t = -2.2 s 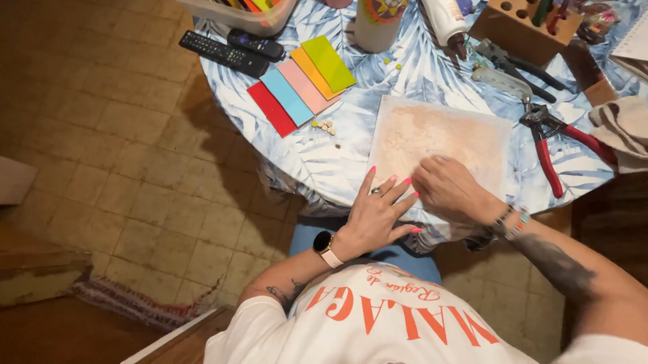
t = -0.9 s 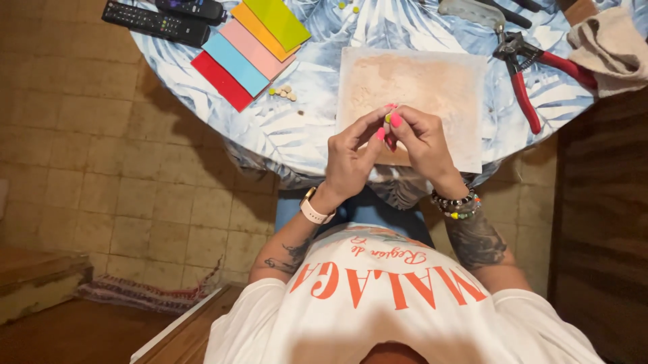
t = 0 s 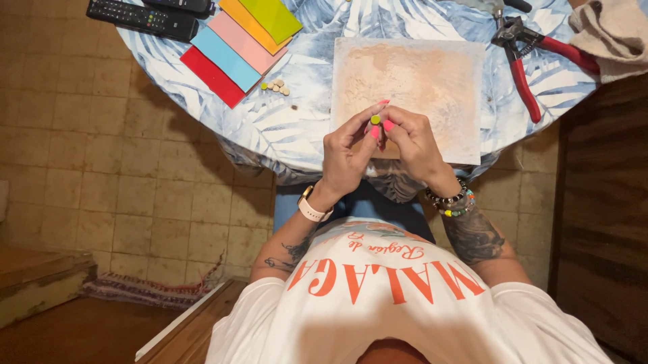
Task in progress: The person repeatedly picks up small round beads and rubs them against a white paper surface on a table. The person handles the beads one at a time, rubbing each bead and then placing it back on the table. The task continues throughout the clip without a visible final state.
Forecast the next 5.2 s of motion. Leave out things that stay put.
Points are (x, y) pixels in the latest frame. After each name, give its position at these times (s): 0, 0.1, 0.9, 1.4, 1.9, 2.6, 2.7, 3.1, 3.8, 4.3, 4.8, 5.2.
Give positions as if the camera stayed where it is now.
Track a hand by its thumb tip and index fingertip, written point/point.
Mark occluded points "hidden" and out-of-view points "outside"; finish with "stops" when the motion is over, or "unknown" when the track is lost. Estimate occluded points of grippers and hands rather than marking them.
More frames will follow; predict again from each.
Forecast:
small round lime-green bead: (376, 119) (374, 120) (379, 127) (379, 128) hidden hidden hidden hidden hidden (385, 134) hidden hidden
left hand: (376, 129)/(381, 103) (376, 133)/(378, 106) (379, 138)/(381, 116) (380, 138)/(380, 119) (384, 146)/(387, 127) (383, 180)/(388, 149) (385, 179)/(389, 148) (384, 182)/(390, 151) (384, 156)/(377, 120) (387, 153)/(387, 122) (391, 179)/(396, 152) (387, 182)/(395, 153)
right hand: (383, 122)/(377, 140) (385, 123)/(379, 140) (381, 121)/(383, 147) (387, 119)/(382, 148) (399, 128)/(406, 136) (370, 102)/(383, 112) (385, 133)/(396, 133) (375, 119)/(383, 119) (393, 136)/(395, 144) (387, 132)/(383, 147) (373, 107)/(382, 109) (414, 144)/(416, 139)

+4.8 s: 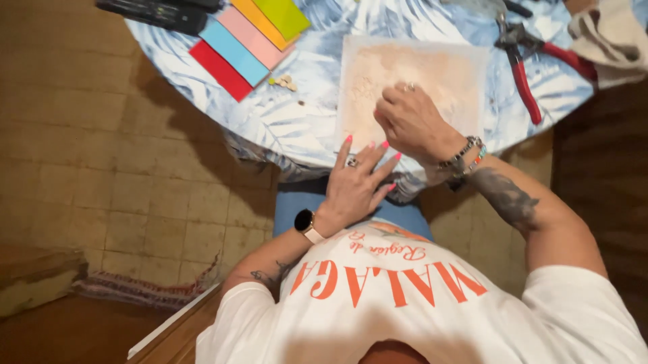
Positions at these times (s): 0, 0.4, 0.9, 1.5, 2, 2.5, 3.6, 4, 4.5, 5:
small round lime-green bead: hidden hidden hidden hidden (390, 116) (381, 128) hidden hidden (390, 150) (391, 143)
left hand: (393, 183)/(398, 157) (389, 186)/(397, 158) (386, 186)/(396, 158) (384, 187)/(396, 157) (388, 145)/(380, 106) (387, 145)/(378, 102) (387, 184)/(388, 159) (383, 194)/(389, 164) (392, 157)/(392, 133) (389, 156)/(396, 138)
right hand: (377, 112)/(385, 115) (416, 149)/(418, 145) (427, 157)/(425, 146) (436, 147)/(431, 141) (395, 118)/(396, 131) (382, 126)/(385, 143) (416, 155)/(424, 148) (390, 146)/(399, 142) (390, 152)/(391, 158) (396, 140)/(390, 157)

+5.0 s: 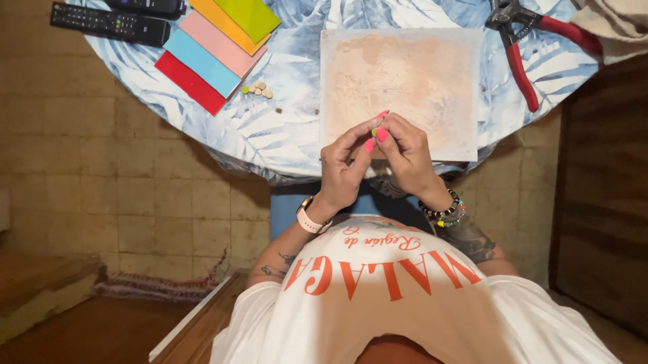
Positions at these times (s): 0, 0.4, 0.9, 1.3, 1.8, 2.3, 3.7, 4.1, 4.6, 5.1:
small round lime-green bead: (375, 132) (374, 133) (374, 134) (374, 134) (376, 138) hidden hidden (392, 136) (377, 141) hidden
left hand: (373, 147)/(379, 126) (374, 145)/(381, 110) (370, 146)/(379, 123) (371, 144)/(380, 122) (375, 147)/(379, 127) (375, 153)/(377, 132) (375, 180)/(382, 150) (378, 166)/(376, 133) (383, 163)/(380, 127) (380, 162)/(383, 134)
right hand: (378, 130)/(374, 147) (375, 130)/(372, 144) (380, 131)/(378, 148) (377, 134)/(379, 149) (378, 134)/(377, 156) (383, 140)/(384, 154) (396, 143)/(400, 141) (399, 134)/(400, 141) (379, 140)/(385, 155) (385, 140)/(389, 153)

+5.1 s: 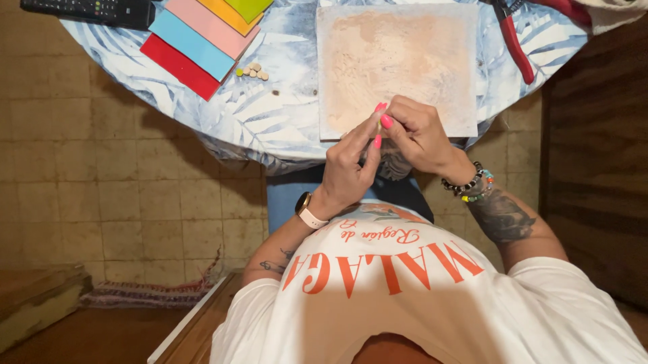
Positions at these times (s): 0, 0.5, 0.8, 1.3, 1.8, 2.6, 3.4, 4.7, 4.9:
left hand: (379, 142)/(381, 112) (380, 161)/(384, 132) (379, 162)/(381, 131) (371, 129)/(376, 101) (378, 121)/(379, 79) (372, 122)/(385, 97) (382, 127)/(387, 105) (372, 159)/(378, 132) (370, 158)/(376, 133)
right hand: (383, 118)/(387, 132) (388, 112)/(397, 110) (419, 121)/(418, 118) (378, 119)/(378, 135) (382, 109)/(379, 126) (383, 116)/(382, 127) (389, 112)/(383, 131) (390, 116)/(397, 115) (362, 83)/(369, 82)

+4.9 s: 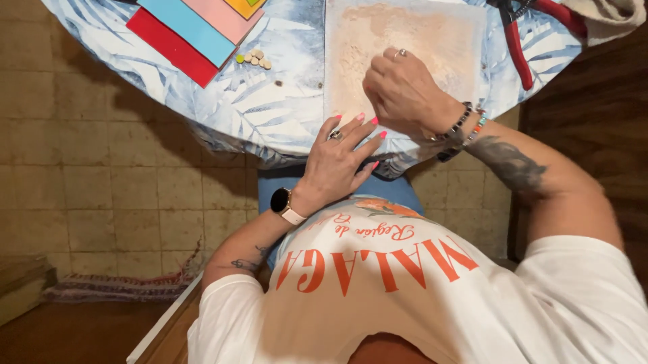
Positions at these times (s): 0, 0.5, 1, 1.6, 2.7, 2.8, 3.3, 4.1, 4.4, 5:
small round lime-green bead: (239, 59) (239, 59) (239, 59) (239, 59) (239, 59) (239, 59) (239, 59) (239, 59) (239, 59) (223, 42)
left hand: (372, 163)/(379, 138) (379, 141)/(382, 107) (389, 141)/(394, 102) (379, 148)/(392, 122) (391, 139)/(399, 106) (387, 136)/(398, 106) (378, 135)/(391, 109) (300, 112)/(302, 76) (250, 86)/(238, 59) (231, 48)/(222, 40)
right hand: (368, 86)/(375, 85) (400, 109)/(407, 115) (398, 118)/(396, 136) (393, 115)/(403, 112) (394, 122)/(390, 138) (389, 125)/(387, 139) (397, 122)/(390, 139) outside outside (400, 96)/(406, 109)

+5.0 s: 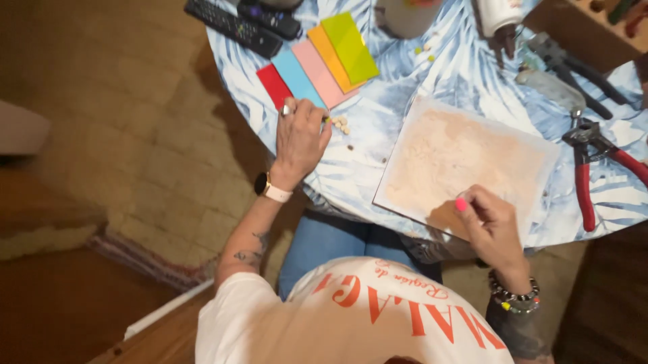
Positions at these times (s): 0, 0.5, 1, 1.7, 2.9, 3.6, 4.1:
small round lime-green bead: (326, 118) (419, 192) (427, 188) hidden (447, 181) hidden hidden
left hand: (329, 124)/(325, 117) (419, 198)/(417, 189) (419, 203)/(425, 185) (415, 202)/(421, 197) (430, 234)/(430, 210) (425, 239)/(426, 211) (414, 244)/(423, 206)
right hand: (455, 202)/(458, 214) (431, 188)/(415, 191) (434, 184)/(427, 185) (422, 198)/(414, 208) (451, 172)/(446, 195) (450, 199)/(458, 197) (410, 147)/(418, 156)

